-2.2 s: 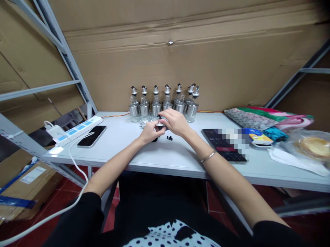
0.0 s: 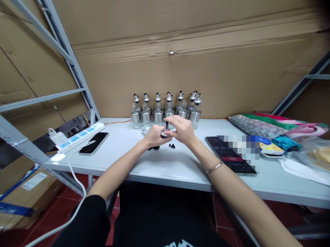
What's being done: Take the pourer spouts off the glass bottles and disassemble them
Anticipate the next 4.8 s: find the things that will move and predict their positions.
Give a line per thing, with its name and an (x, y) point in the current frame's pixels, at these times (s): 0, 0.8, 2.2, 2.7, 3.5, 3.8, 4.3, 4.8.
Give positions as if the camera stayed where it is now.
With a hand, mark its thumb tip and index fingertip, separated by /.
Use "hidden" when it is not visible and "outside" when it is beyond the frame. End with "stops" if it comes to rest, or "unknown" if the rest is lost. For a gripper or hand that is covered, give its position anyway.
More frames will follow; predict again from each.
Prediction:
silver metal pourer spout: (166, 132) (158, 126) stops
small black spout lever cap: (167, 125) (178, 126) (172, 132) (170, 132) (169, 135) stops
left hand: (169, 136)/(164, 137) (167, 129)/(160, 128) (165, 129)/(160, 129) (166, 129)/(160, 128) (166, 129)/(160, 129) (165, 129)/(160, 129) (167, 130)/(160, 130) (167, 130)/(161, 131)
right hand: (164, 134)/(163, 122) (178, 127)/(176, 128) (175, 135)/(171, 135) (178, 135)/(171, 134) unknown

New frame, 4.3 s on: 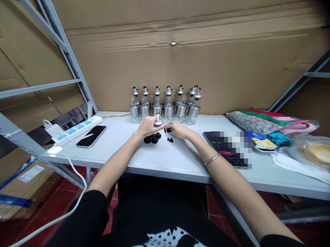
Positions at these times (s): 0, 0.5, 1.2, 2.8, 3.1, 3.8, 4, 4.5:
silver metal pourer spout: (159, 121) (159, 121) (161, 125) (168, 120) (167, 121) (166, 118) stops
round black pourer stopper: hidden hidden (160, 129) (164, 123) (164, 124) hidden hidden hidden
right hand: (174, 129)/(165, 129) (173, 129)/(164, 129) (164, 118)/(162, 121) (171, 111)/(175, 120) (170, 112)/(175, 121) unknown

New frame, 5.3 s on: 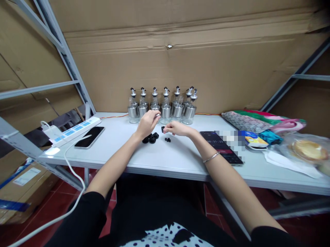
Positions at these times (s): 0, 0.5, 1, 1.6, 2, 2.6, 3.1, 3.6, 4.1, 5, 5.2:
silver metal pourer spout: (158, 115) (158, 116) (159, 116) (159, 116) (159, 116) (159, 116) (159, 118) (159, 117) (162, 118) stops
left hand: (160, 117)/(160, 115) (160, 117)/(160, 115) (161, 117)/(161, 115) (161, 117)/(161, 116) (161, 117)/(161, 116) (161, 118)/(162, 116) (163, 119)/(162, 118) (159, 114)/(157, 115) (166, 123)/(165, 115) (167, 123)/(161, 122) (167, 124)/(159, 125)
right hand: (164, 130)/(165, 134) (166, 135)/(168, 137) (164, 138)/(167, 140) (165, 142)/(167, 140) (171, 145)/(166, 139) (163, 140)/(164, 141) (160, 128)/(160, 129) (160, 122)/(160, 121) (164, 112)/(164, 122) (163, 113)/(169, 125) (162, 113)/(169, 124)

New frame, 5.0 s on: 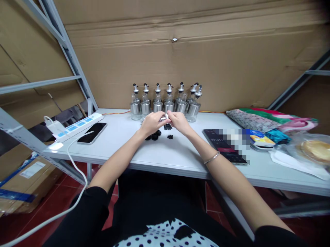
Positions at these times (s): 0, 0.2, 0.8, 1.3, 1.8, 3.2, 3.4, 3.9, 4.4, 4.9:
silver metal pourer spout: (165, 117) (166, 117) (170, 117) (168, 113) (164, 112) (158, 110) (158, 111) (157, 112) (159, 113) (156, 109)
round black pourer stopper: hidden hidden (173, 118) (171, 115) (169, 113) (162, 113) (161, 114) (161, 113) (164, 116) (163, 112)
left hand: (170, 120)/(164, 119) (170, 121)/(162, 122) (170, 121)/(164, 123) (166, 108)/(160, 118) (163, 105)/(153, 118) (155, 109)/(154, 114) (155, 107)/(152, 116) (155, 108)/(153, 117) (157, 113)/(156, 114) (148, 104)/(150, 112)
right hand: (166, 109)/(172, 122) (165, 110)/(171, 121) (167, 106)/(175, 119) (172, 109)/(175, 121) (165, 118)/(164, 113) (162, 114)/(168, 114) (162, 116)/(164, 118) (163, 117)/(162, 117) (164, 111)/(166, 114) (164, 114)/(167, 111)

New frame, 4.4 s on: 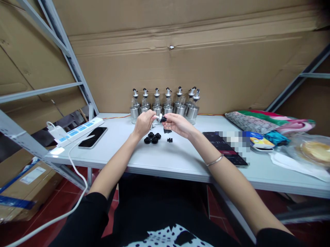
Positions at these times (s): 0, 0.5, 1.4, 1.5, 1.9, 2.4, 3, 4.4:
silver metal pourer spout: (158, 117) (155, 113) (149, 121) (149, 123) (150, 125) hidden hidden hidden
round black pourer stopper: (163, 119) (163, 116) (166, 117) (162, 124) (160, 138) (158, 138) stops
left hand: (156, 117)/(156, 118) (148, 109)/(150, 116) (148, 120)/(148, 118) (150, 121)/(149, 119) (151, 124)/(150, 122) (153, 124)/(151, 122) (153, 129)/(156, 122) (153, 129)/(157, 123)
right hand: (163, 115)/(165, 118) (163, 118)/(166, 115) (166, 120)/(167, 115) (164, 125)/(163, 122) (165, 139)/(159, 140) (161, 138)/(155, 135) (160, 138)/(154, 136) (161, 133)/(155, 133)

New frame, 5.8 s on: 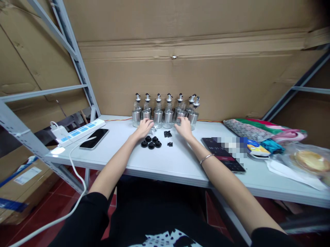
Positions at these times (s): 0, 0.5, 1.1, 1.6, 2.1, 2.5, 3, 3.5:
glass bottle with steel sleeve: (193, 118) (192, 117) (183, 123) (178, 123) (182, 119) (185, 122) (186, 115) (193, 114)
silver pourer spout with black cap and stopper: (197, 102) (196, 102) (184, 111) (163, 122) (167, 124) (165, 126) (166, 128) (168, 130)
left hand: (152, 123)/(154, 122) (154, 122)/(156, 120) (163, 126)/(161, 113) (166, 129)/(163, 114) (170, 128)/(170, 122) (169, 130)/(167, 124) (173, 128)/(165, 131) (169, 124)/(168, 133)
right hand: (177, 124)/(177, 119) (191, 107)/(201, 103) (178, 113)/(181, 107) (163, 124)/(161, 118) (169, 121)/(167, 118) (169, 123)/(165, 124) (168, 121)/(166, 123) (180, 114)/(177, 115)

